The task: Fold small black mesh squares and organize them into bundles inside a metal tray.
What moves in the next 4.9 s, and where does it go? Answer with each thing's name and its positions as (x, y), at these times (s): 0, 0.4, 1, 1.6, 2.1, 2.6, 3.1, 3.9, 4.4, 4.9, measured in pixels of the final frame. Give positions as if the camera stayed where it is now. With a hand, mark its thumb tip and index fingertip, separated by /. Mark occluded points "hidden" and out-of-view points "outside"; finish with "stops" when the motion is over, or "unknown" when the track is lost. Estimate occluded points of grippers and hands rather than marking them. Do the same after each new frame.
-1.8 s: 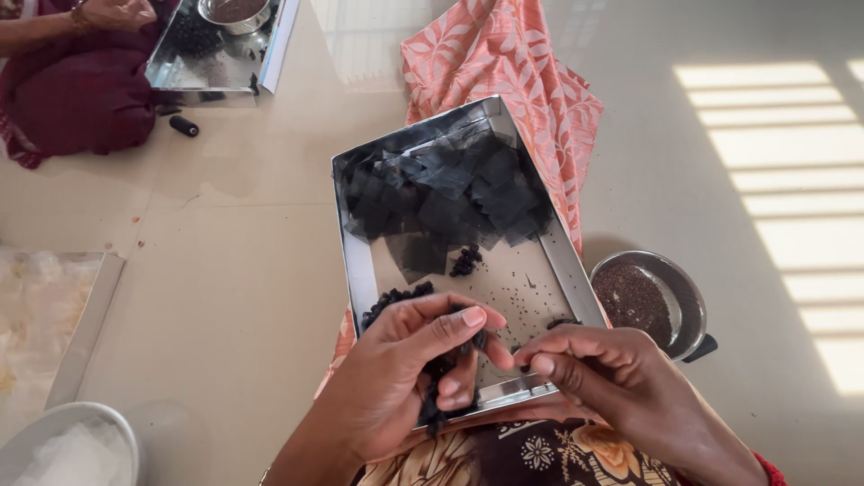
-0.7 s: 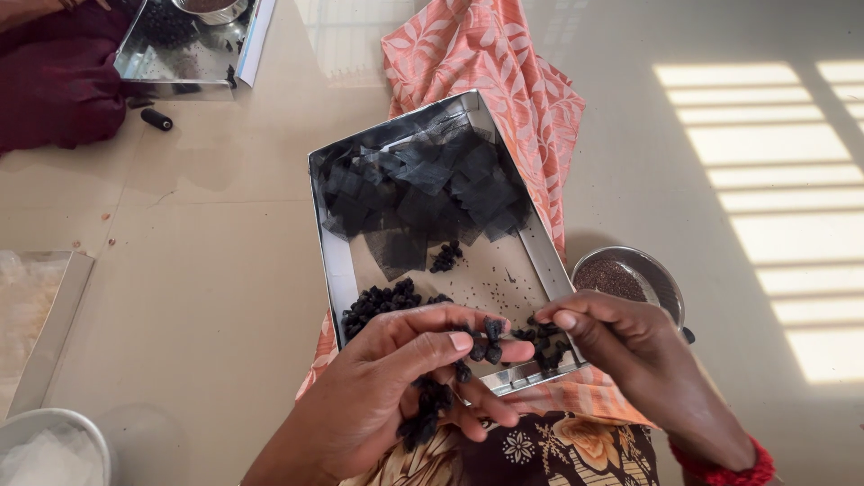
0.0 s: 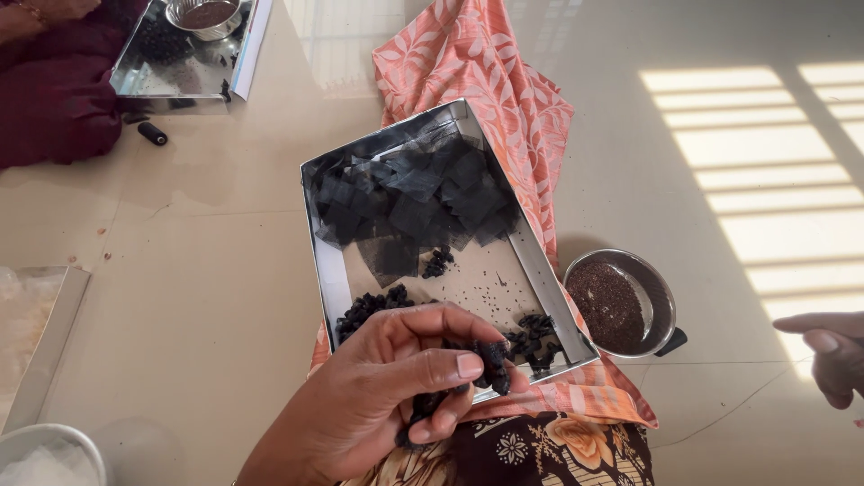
string of black mesh buds: (456, 383) (455, 364) (463, 385) (436, 380) (374, 381) (369, 340) (496, 480) (442, 387) stops
left hand: (466, 357)/(491, 347) (466, 333)/(480, 325) (488, 359)/(504, 354) (468, 355)/(476, 352) (417, 397)/(396, 387) (413, 342)/(420, 331) (522, 480)/(517, 475) (472, 368)/(479, 371) (492, 384)/(494, 391) (487, 373)/(492, 374)
right hand: (809, 347)/(786, 326) (823, 338)/(800, 302) (520, 384)/(517, 360) (485, 383)/(482, 337) (563, 421)/(542, 420) (790, 399)/(769, 379) (493, 368)/(479, 346) (520, 374)/(501, 361) (514, 392)/(507, 368) (513, 376)/(526, 338)

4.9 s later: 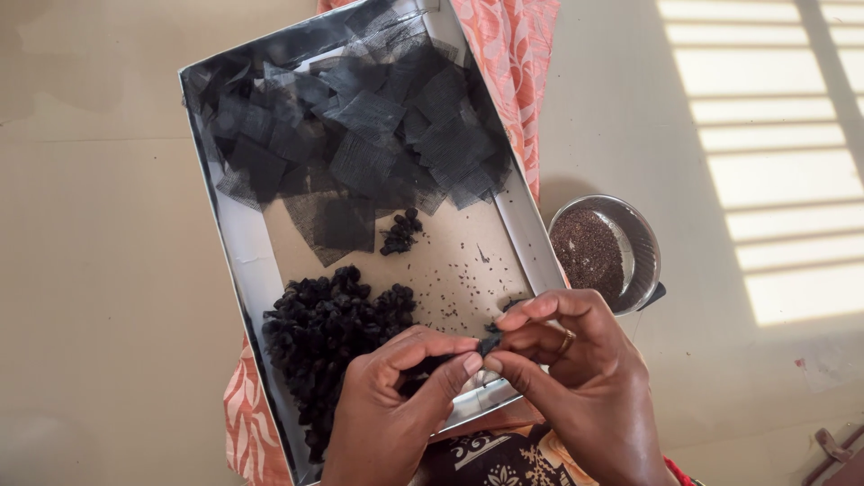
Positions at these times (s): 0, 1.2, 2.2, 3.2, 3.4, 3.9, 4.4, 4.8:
small folded black mesh piece: (489, 343) hidden hidden (456, 351) (456, 349) (460, 349) (465, 351) (456, 345)
right hand: (505, 361)/(525, 315) (501, 356)/(489, 345) (509, 390)/(502, 371) (531, 335)/(518, 344) (580, 312)/(562, 294) (503, 362)/(480, 354) (484, 392)/(442, 333) (515, 359)/(501, 381)

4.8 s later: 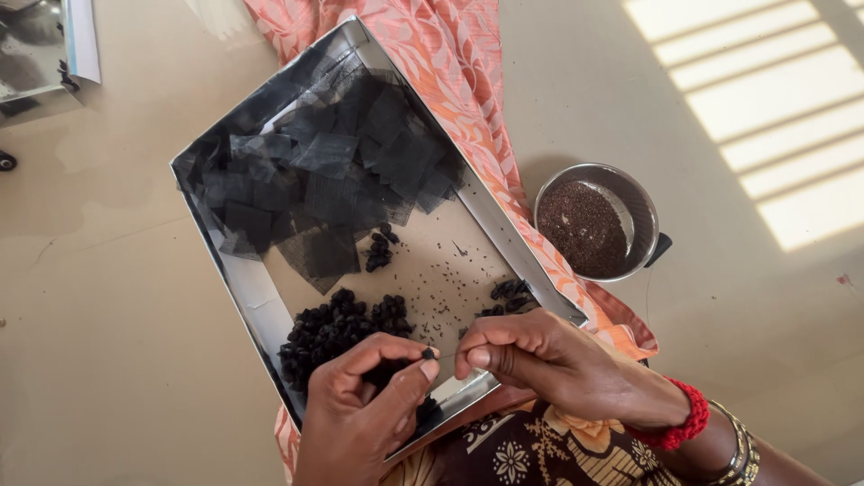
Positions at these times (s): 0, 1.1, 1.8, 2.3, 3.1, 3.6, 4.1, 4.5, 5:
string of black mesh buds: (402, 375) (388, 364) (399, 367) (406, 369) (432, 378) (411, 365) (446, 422) (418, 422) (397, 374)
left hand: (431, 370)/(429, 368) (418, 356)/(422, 349) (427, 358)/(434, 356) (427, 360)/(431, 350) (444, 365)/(443, 360) (406, 346)/(410, 334) (484, 420)/(487, 418) (432, 433)/(432, 423) (386, 365)/(391, 354)
right hand: (474, 356)/(471, 378) (504, 344)/(496, 362) (500, 322)/(485, 333) (482, 401)/(457, 401) (505, 300)/(472, 283) (492, 318)/(496, 219) (500, 272)/(485, 212) (735, 153)/(647, 127) (757, 187)/(752, 157)

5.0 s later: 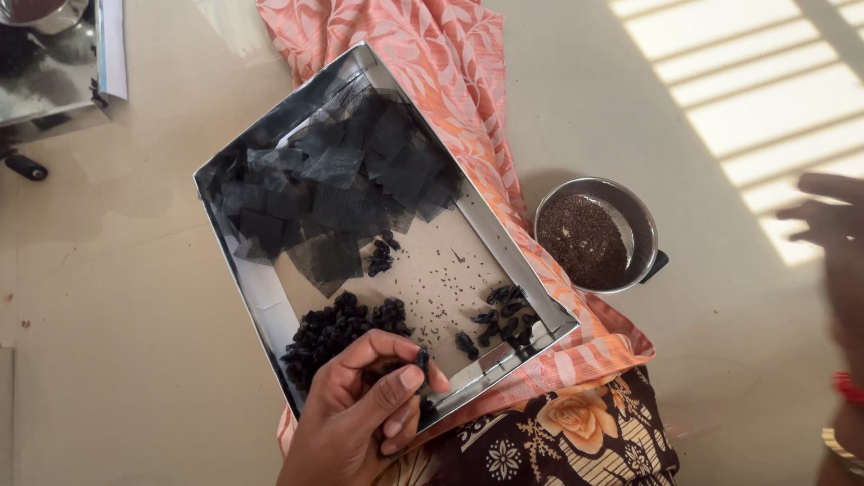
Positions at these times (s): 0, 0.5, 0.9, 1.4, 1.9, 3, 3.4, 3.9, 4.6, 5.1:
string of black mesh buds: (416, 381) (409, 381) (422, 372) (421, 358) (412, 376) (422, 379) (426, 374) (367, 378) (472, 452) (399, 376)
left hand: (406, 372)/(411, 361) (389, 359)/(398, 347) (424, 361)/(428, 355) (417, 345)/(424, 336) (401, 358)/(416, 354) (433, 361)/(439, 349) (424, 363)/(437, 355) (409, 368)/(401, 362) (502, 451)/(499, 439) (431, 364)/(440, 361)
right hand: (770, 205)/(763, 176) (443, 385)/(427, 378) (510, 324)/(488, 281) (461, 419)/(423, 350) (676, 297)/(664, 304) (462, 398)/(418, 323) (550, 366)/(492, 346) (713, 333)/(682, 329) (477, 358)/(491, 349) (460, 351)/(456, 343)

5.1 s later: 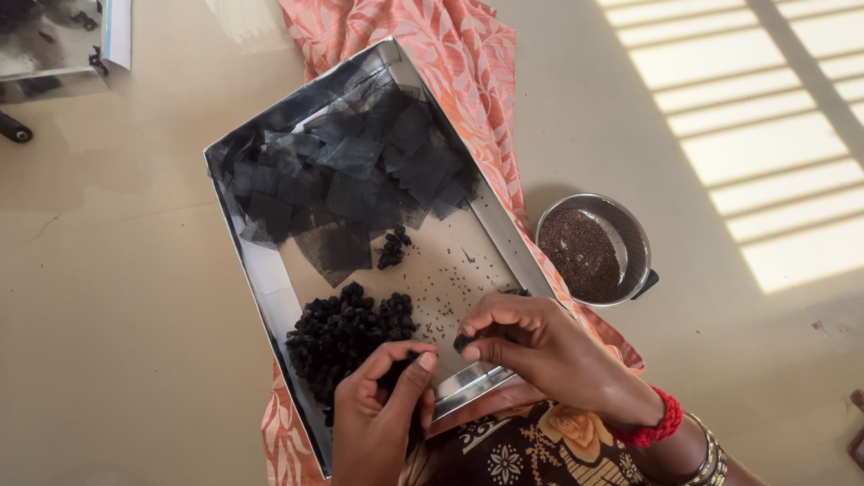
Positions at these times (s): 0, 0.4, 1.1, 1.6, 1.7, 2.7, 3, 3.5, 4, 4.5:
string of black mesh buds: (402, 375) (407, 376) (404, 362) (415, 352) (415, 353) (405, 351) (410, 352) (418, 353) (427, 354) (431, 356)
small folded black mesh piece: (463, 344) (452, 354) (447, 341) (446, 334) (445, 336) (430, 351) (437, 347) (448, 340) (460, 333) (460, 339)
left hand: (436, 364)/(443, 362) (438, 366)/(446, 357) (434, 347)/(436, 347) (439, 346)/(437, 339) (441, 345)/(439, 341) (420, 350)/(415, 345) unknown
right hand: (471, 352)/(467, 344) (468, 362)/(467, 347) (463, 339)/(454, 335) (473, 350)/(461, 324) (472, 349)/(460, 324) (466, 326)/(461, 343) (486, 344)/(473, 342) (505, 308)/(456, 319) (481, 341)/(475, 330) (484, 342)/(467, 324)

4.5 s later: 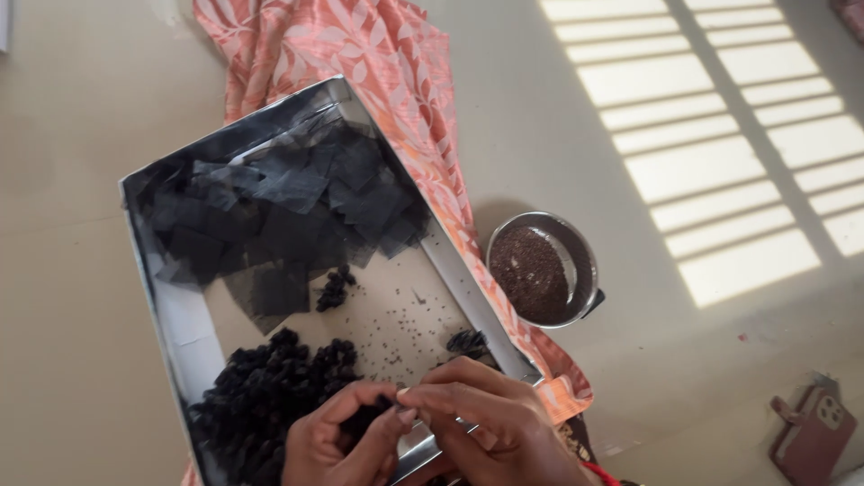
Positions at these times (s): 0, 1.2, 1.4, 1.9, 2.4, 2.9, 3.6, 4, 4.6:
string of black mesh buds: (367, 418) (398, 449) (386, 449) (375, 444) (368, 442) (370, 447) (360, 440) (354, 439) (397, 456)
small folded black mesh piece: (400, 405) (429, 448) (409, 440) hidden hidden hidden hidden (395, 421) (421, 447)
left hand: (404, 408)/(398, 403) (411, 449)/(422, 432) (401, 439)/(404, 425) (408, 428)/(410, 416) (369, 420)/(387, 411) (380, 426)/(398, 420) (394, 433)/(404, 418) (393, 434)/(395, 423) (412, 445)/(420, 439)
right hand: (425, 419)/(406, 400) (454, 413)/(426, 399) (471, 394)/(454, 402) (416, 447)/(375, 376) (516, 407)/(471, 402) (596, 341)/(561, 339) (441, 424)/(436, 422) (441, 430)/(436, 426) (460, 401)/(432, 392)

